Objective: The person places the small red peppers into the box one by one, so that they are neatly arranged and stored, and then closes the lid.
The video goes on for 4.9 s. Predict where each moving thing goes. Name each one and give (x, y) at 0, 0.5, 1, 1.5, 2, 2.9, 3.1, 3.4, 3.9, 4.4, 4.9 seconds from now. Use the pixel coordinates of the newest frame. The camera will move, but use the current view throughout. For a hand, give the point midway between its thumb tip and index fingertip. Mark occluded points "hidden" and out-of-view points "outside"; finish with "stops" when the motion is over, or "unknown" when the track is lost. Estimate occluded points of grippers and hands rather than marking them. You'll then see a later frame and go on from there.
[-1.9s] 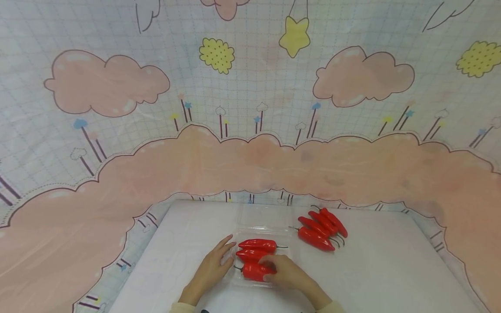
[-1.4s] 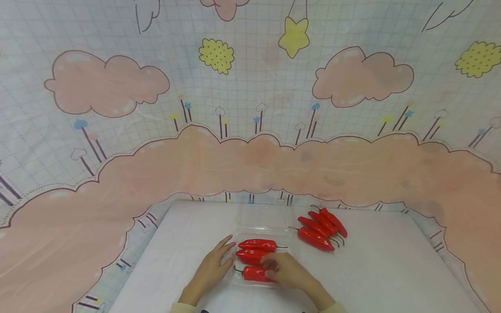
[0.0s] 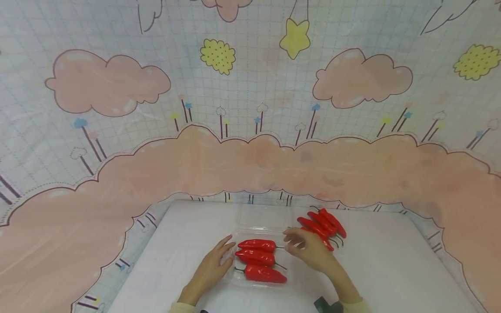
small red pepper: (314, 238) (314, 238) (314, 238) (314, 238) (314, 238) (312, 240) (312, 241) (312, 242) (318, 241) (328, 236) (326, 234)
right hand: (279, 242) (297, 231) (312, 227) (319, 229) (319, 234) (314, 241) (313, 242) (314, 243) (321, 243) (330, 238) (330, 236)

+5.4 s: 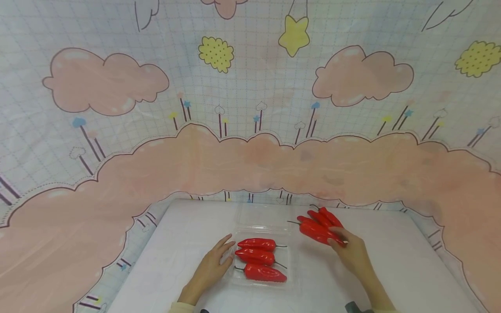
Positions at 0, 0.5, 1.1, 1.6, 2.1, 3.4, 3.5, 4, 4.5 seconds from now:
small red pepper: (318, 232) (310, 239) (293, 247) (282, 253) (274, 256) (265, 260) stops
right hand: (323, 234) (314, 239) (295, 247) (284, 252) (277, 255) (264, 260) stops

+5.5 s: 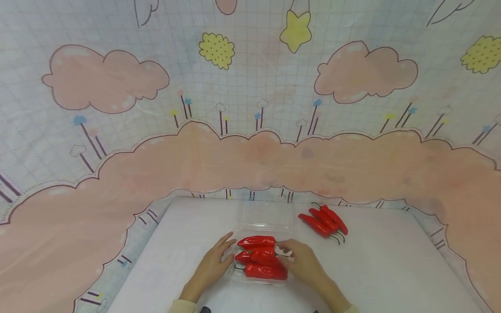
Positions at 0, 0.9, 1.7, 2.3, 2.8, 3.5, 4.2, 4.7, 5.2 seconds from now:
right hand: (272, 251) (289, 237) (315, 223) (333, 216) (338, 216) (339, 217) (332, 218) stops

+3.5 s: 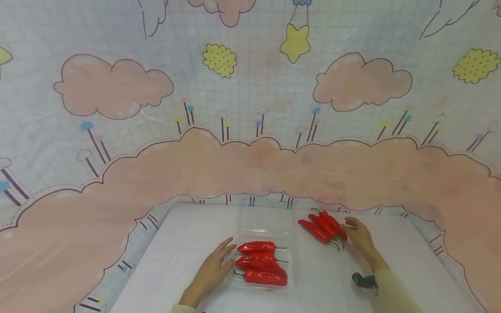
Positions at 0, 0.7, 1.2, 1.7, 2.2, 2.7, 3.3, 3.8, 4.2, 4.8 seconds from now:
small red pepper: (333, 224) (333, 223) (333, 223) (333, 222) (334, 220) (336, 219) (339, 214) (337, 214) (331, 216) (320, 221)
right hand: (338, 222) (332, 224) (332, 225) (333, 224) (335, 225) (338, 225) (341, 220) (339, 219) (335, 220) (323, 226)

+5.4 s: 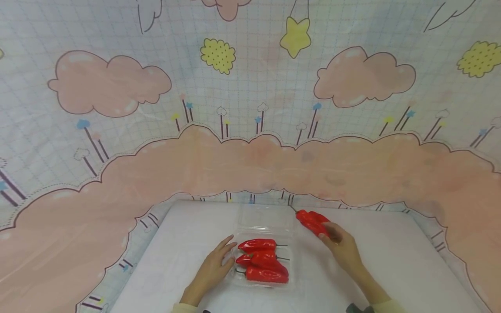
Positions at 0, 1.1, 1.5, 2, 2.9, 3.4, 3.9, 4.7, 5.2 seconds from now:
small red pepper: (312, 223) (291, 229) (282, 231) (274, 235) (269, 239) (270, 240) (274, 247) stops
right hand: (314, 228) (294, 233) (285, 235) (276, 238) (269, 240) (271, 240) (275, 237) (283, 228) (298, 219)

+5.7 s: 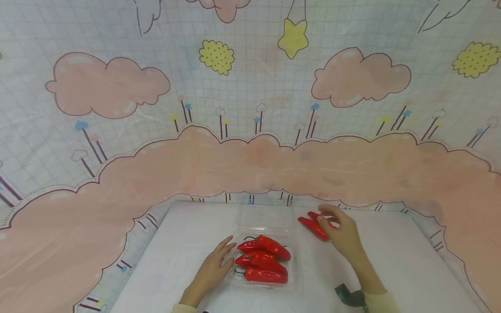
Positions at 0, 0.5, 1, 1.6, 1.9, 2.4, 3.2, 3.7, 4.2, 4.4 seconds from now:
small red pepper: (320, 220) (320, 220) (320, 220) (320, 220) (320, 220) (320, 220) (325, 222) (326, 222) (330, 221) (330, 220)
right hand: (313, 212) (324, 211) (329, 212) (332, 220) (330, 223) (325, 224) (322, 226) (325, 224) (329, 224) (330, 222)

